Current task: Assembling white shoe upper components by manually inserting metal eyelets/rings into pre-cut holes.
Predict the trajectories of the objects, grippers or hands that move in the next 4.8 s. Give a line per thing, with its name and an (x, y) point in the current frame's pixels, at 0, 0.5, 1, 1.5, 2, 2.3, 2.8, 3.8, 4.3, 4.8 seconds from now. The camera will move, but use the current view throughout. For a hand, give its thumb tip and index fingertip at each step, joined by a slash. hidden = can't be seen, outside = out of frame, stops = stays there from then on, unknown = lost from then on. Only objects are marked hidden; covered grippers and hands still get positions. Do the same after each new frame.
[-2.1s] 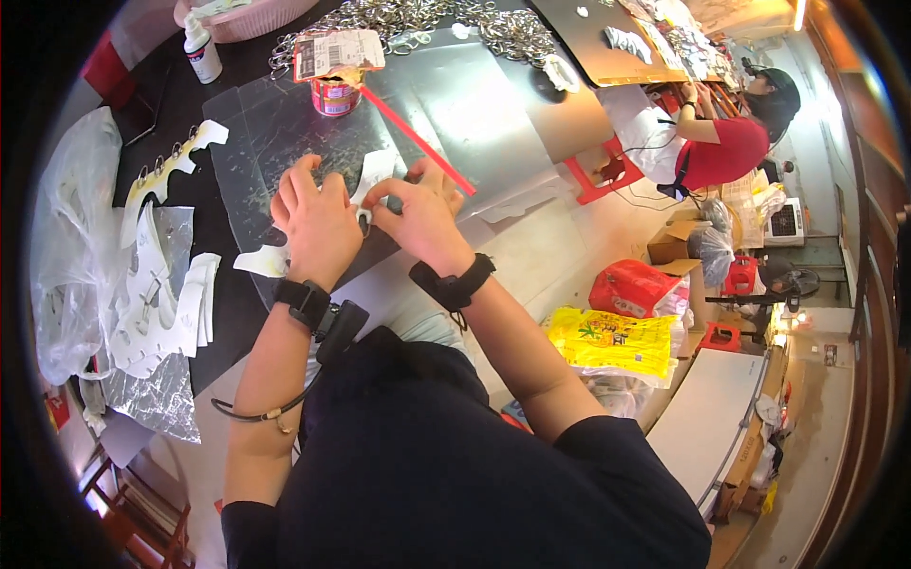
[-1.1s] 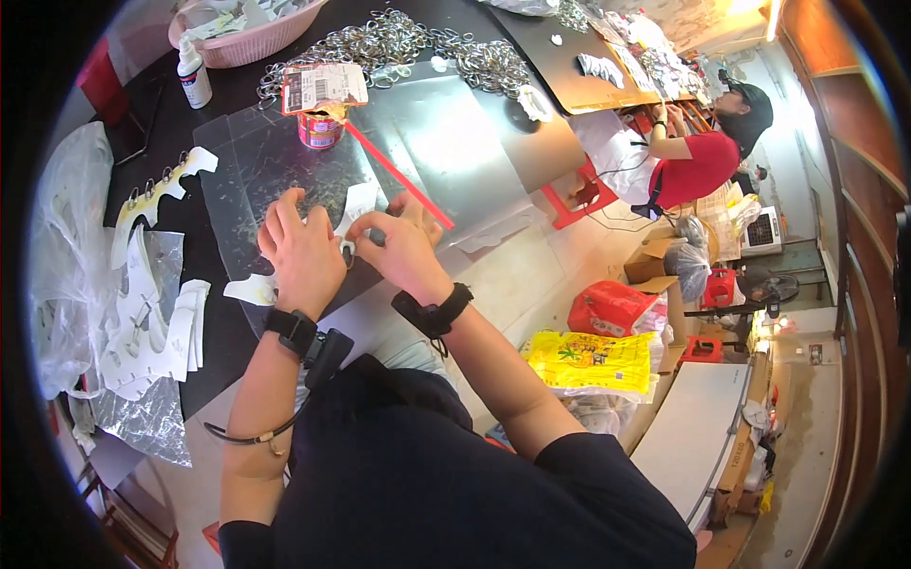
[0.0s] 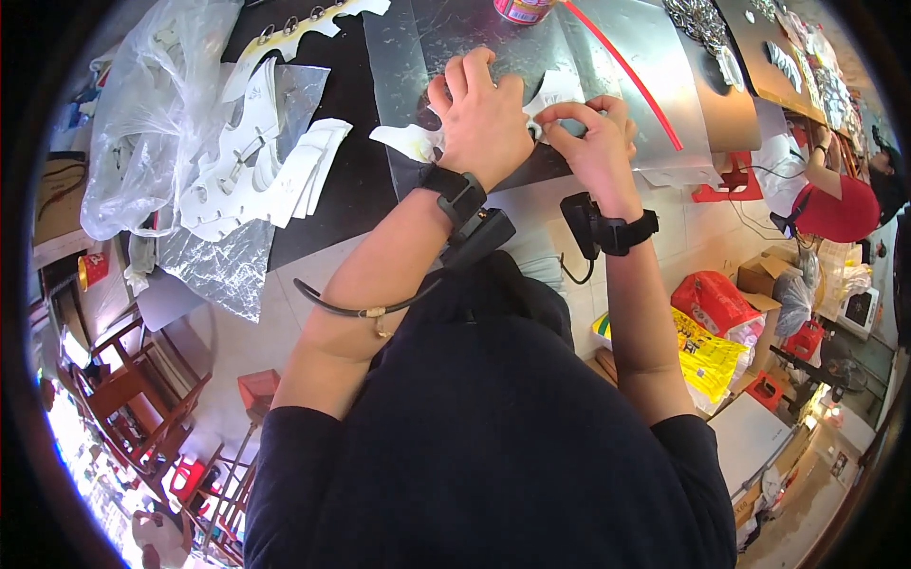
white shoe upper piece with metal rings: (532, 114) (536, 115) (535, 110) (535, 111) (534, 111) (537, 114) (535, 109) (493, 146) (465, 135) (466, 140)
left hand: (517, 115)/(511, 104) (519, 116)/(516, 104) (520, 112)/(514, 101) (519, 114)/(514, 104) (517, 114)/(512, 105) (517, 114)/(512, 104) (514, 109)/(507, 94) (509, 116)/(496, 73) (481, 95)/(452, 65) (474, 105)/(453, 77)
right hand: (549, 132)/(549, 119) (552, 130)/(562, 123) (547, 125)/(565, 120) (556, 132)/(543, 119) (555, 133)/(545, 122) (573, 127)/(575, 107) (539, 120)/(556, 113) (534, 92)/(508, 72) (527, 79)/(505, 48) (513, 85)/(495, 64)

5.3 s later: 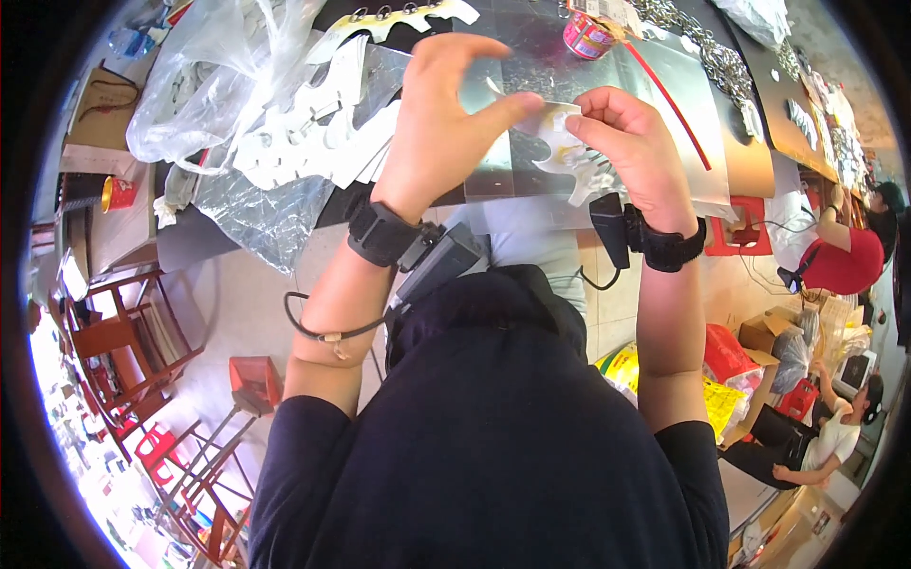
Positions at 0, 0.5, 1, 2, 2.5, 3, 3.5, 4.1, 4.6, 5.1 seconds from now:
white shoe upper piece with metal rings: (569, 151) (543, 163) (541, 187) (542, 186) (538, 188) (544, 198) (542, 197) (540, 199) (529, 206) (535, 200)
left hand: (522, 95)/(499, 63) (527, 134)/(533, 132) (526, 159)/(526, 159) (539, 147)/(542, 154) (538, 146)/(541, 154) (556, 150)/(555, 160) (546, 157)/(547, 162) (540, 183)/(537, 167) (530, 179)/(525, 175) (540, 171)/(533, 162)
right hand: (572, 118)/(571, 111) (546, 138)/(553, 130) (541, 159)/(544, 152) (563, 151)/(535, 114) (560, 159)/(529, 130) (568, 167)/(553, 135) (559, 166)/(554, 124) (555, 161)/(558, 118) (545, 168)/(550, 123) (553, 161)/(559, 124)

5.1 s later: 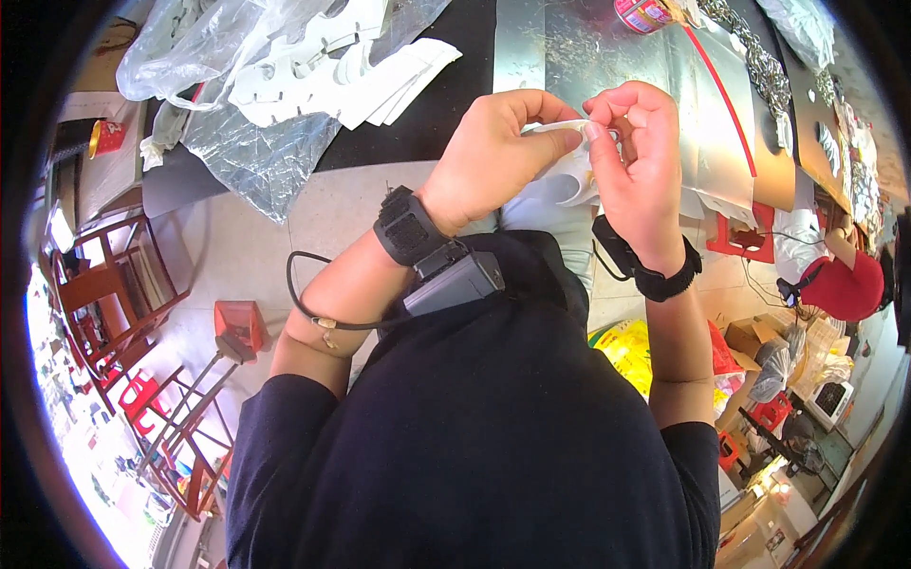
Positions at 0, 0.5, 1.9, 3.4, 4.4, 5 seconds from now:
white shoe upper piece with metal rings: (569, 168) (570, 164) (576, 141) (575, 147) (594, 147) (575, 126)
left hand: (581, 138)/(572, 127) (574, 136)/(565, 126) (568, 113)/(564, 108) (558, 105)/(563, 114) (582, 173)/(588, 142) (537, 106)/(543, 95)
right hand: (594, 130)/(610, 91) (585, 126)/(594, 94) (604, 134)/(615, 76) (645, 97)/(625, 80) (613, 144)/(610, 132) (659, 165)/(633, 163)

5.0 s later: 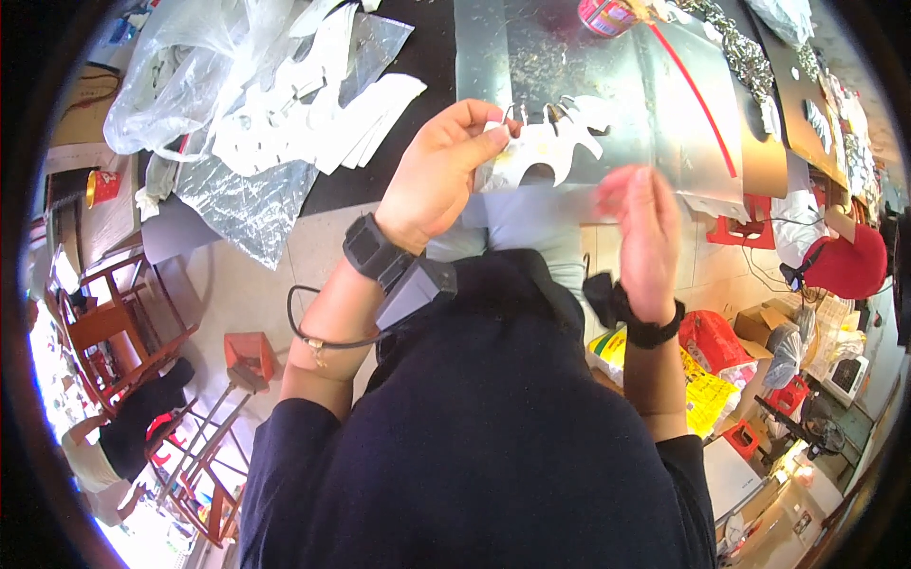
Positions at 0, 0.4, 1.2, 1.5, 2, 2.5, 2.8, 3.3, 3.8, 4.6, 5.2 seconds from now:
white shoe upper piece with metal rings: (544, 145) (556, 156) (561, 160) (585, 162) (578, 160) (562, 141) (566, 158) (554, 172) (559, 176) (561, 180) (575, 196)
left hand: (503, 130)/(508, 117) (524, 151)/(523, 110) (541, 184)/(529, 132) (546, 196)/(537, 142) (545, 180)/(541, 161) (531, 160)/(518, 141) (538, 174)/(516, 138) (538, 180)/(532, 138) (544, 191)/(537, 151) (538, 206)/(532, 161) (531, 213)/(539, 171)
right hand: (634, 173)/(607, 175) (584, 169)/(573, 150) (569, 172)/(566, 141) (566, 179)/(568, 135) (540, 200)/(561, 136) (587, 184)/(614, 152) (569, 169)/(576, 121) (572, 167)/(561, 117) (570, 188)/(565, 132) (567, 194)/(569, 126) (568, 207)/(589, 125)

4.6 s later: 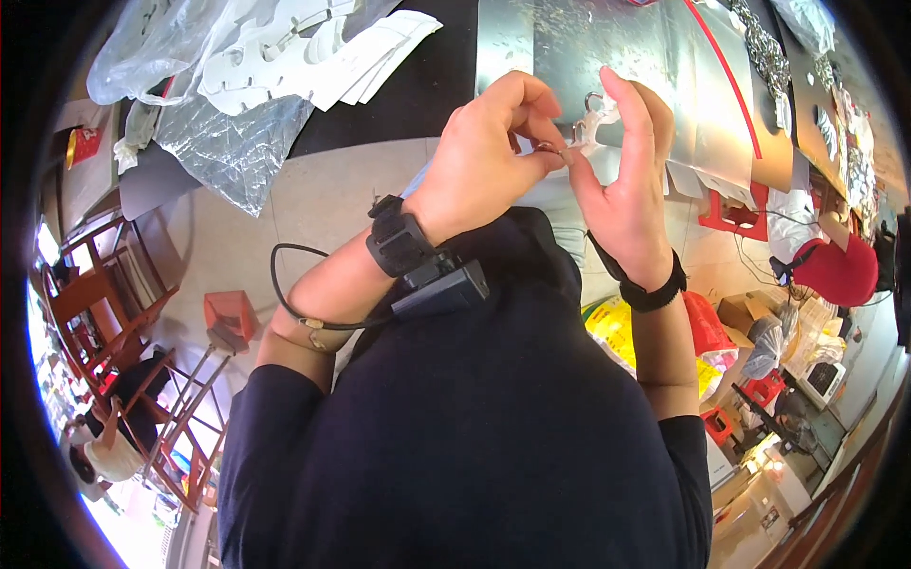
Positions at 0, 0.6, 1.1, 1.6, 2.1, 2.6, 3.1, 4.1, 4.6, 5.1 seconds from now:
white shoe upper piece with metal rings: (584, 137) (597, 155) (587, 145) (593, 131) (593, 112) (586, 111) (587, 104) (595, 117) (587, 120) (572, 102)
left hand: (554, 162)/(553, 113) (546, 168)/(559, 125) (548, 147)/(536, 102) (555, 136)/(532, 91) (572, 120)/(535, 84) (555, 123)/(537, 86) (562, 110)/(541, 84) (566, 144)/(552, 84) (565, 133)/(548, 86) (556, 114)/(550, 96)
right hand: (585, 153)/(601, 82) (586, 166)/(625, 83) (700, 163)/(750, 129) (644, 166)/(688, 122) (571, 145)/(603, 94) (559, 144)/(600, 81) (571, 147)/(619, 73) (588, 137)/(626, 75) (576, 145)/(621, 80) (591, 148)/(641, 105)

